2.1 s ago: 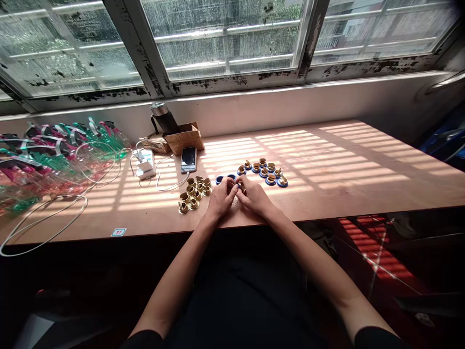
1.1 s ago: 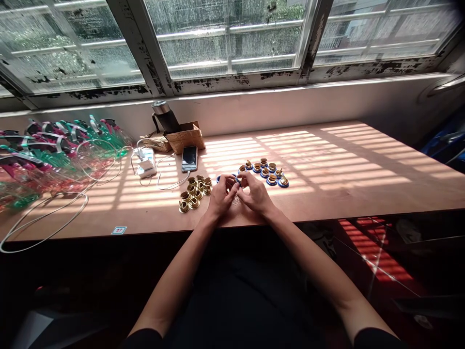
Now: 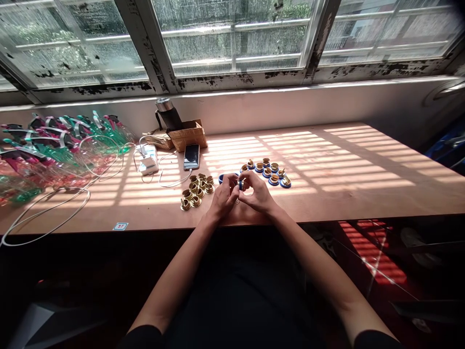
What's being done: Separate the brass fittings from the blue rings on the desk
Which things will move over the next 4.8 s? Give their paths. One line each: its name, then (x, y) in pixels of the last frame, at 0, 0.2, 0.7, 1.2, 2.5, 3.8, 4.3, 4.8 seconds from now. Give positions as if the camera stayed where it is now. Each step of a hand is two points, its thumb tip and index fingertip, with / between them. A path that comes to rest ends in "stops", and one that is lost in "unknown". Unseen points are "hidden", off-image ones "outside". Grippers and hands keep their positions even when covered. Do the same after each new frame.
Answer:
brass fitting: (240, 183) (244, 186) (240, 184) (239, 184) hidden (229, 185) (234, 189) (237, 190)
blue ring: (240, 184) (241, 186) (241, 187) (242, 186) (233, 177) stops
right hand: (238, 191)/(239, 181) (236, 193)/(241, 183) (236, 193)/(241, 183) (235, 194)/(241, 185) (243, 177)/(243, 167) (233, 185)/(232, 186) (234, 198)/(238, 198) (236, 192)/(239, 192)

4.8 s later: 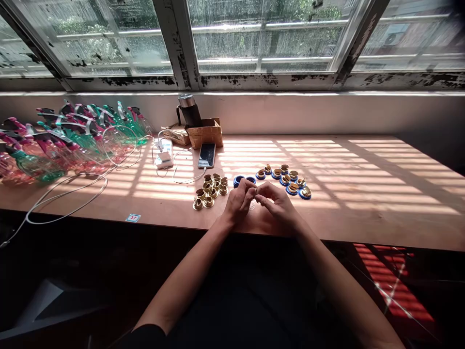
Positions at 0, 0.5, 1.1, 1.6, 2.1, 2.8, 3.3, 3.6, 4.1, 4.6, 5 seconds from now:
brass fitting: (256, 195) (260, 198) (218, 190) (223, 199) (222, 200) (221, 200) stops
brass fitting: (293, 187) (293, 187) (293, 187) (293, 187) (293, 187) (293, 187) (293, 186) (288, 188) (266, 185) (261, 188) (263, 190)
blue ring: (292, 191) (292, 191) (292, 191) (292, 191) (292, 191) (292, 191) (290, 190) (286, 192) (263, 188) stops
left hand: (254, 189)/(255, 190) (259, 190)/(260, 190) (229, 193)/(223, 189) (230, 195)/(223, 190) (222, 191)/(222, 186) (221, 195)/(218, 196) (218, 194)/(216, 194) (244, 185)/(235, 189) (263, 187)/(261, 193) stops
right hand: (255, 198)/(257, 198) (263, 195)/(264, 200) (254, 200)/(258, 201) (254, 203)/(256, 204) (254, 204)/(254, 204) (255, 204)/(252, 203) (295, 184)/(296, 179) (289, 186)/(289, 188) (267, 186)/(269, 185) (259, 193)/(259, 184) (260, 194)/(259, 184)

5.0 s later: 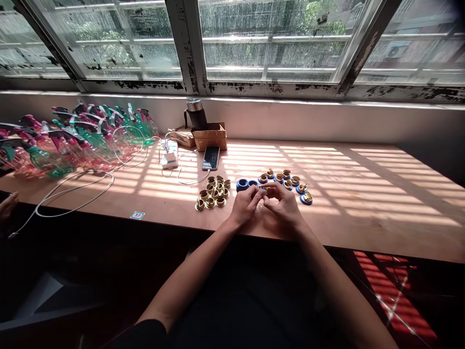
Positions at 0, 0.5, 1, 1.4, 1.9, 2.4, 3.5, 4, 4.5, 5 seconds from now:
left hand: (264, 191)/(262, 199) (267, 195)/(264, 200) (262, 189)/(259, 188) (266, 193)/(261, 188) (265, 193)/(262, 185) (264, 191)/(260, 188) stops

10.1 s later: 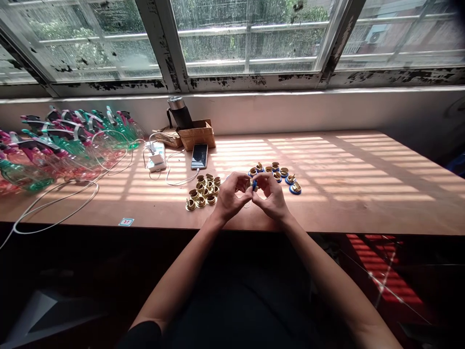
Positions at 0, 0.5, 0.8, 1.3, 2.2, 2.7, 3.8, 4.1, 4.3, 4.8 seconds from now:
brass fitting: (251, 183) (243, 186) (235, 180) (214, 167) (227, 174) (242, 187) (223, 175) (190, 172) (189, 184) (191, 185)
blue ring: (254, 184) (251, 187) (251, 180) (248, 175) (242, 177) stops
left hand: (250, 189)/(251, 181) (250, 191)/(246, 184) (244, 181)/(238, 177) (217, 163)/(214, 159) (225, 162)/(231, 180) (245, 175)/(243, 190) (220, 163)/(223, 176) (193, 166)/(190, 168) (192, 181)/(186, 177) (194, 178)/(191, 182)
right hand: (250, 191)/(254, 182) (245, 194)/(252, 185) (247, 187)/(255, 177) (248, 180)/(242, 171) (243, 180)/(241, 173) (243, 198)/(245, 198) (252, 188)/(257, 194) (250, 195)/(255, 198) (249, 199)/(251, 200) (251, 201)/(250, 203)

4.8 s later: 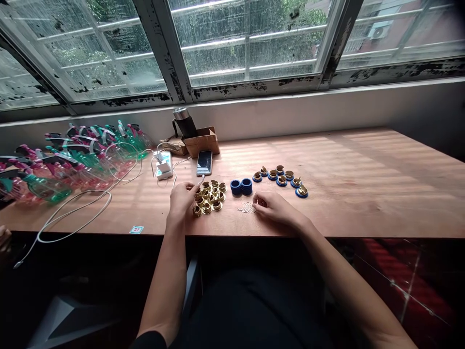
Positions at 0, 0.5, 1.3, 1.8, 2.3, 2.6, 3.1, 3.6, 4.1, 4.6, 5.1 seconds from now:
brass fitting with blue ring: (302, 191) (302, 191) (288, 192) (258, 190) (260, 192) (259, 191) (256, 188) (257, 191) stops
left hand: (199, 185)/(197, 188) (200, 175)/(199, 178) (238, 178)/(238, 183) (257, 189)/(255, 194) (259, 193)/(255, 197) (258, 192)/(253, 192) (258, 192)/(253, 185) (255, 191)/(255, 187) (255, 189)/(256, 190) stops
right hand: (256, 206)/(256, 207) (268, 194)/(267, 195) (285, 197)/(285, 191) (257, 195)/(252, 185) (259, 199)/(252, 188) (261, 196)/(253, 187) (258, 196)/(253, 183) (259, 197)/(252, 186) (259, 198)/(252, 189) stops

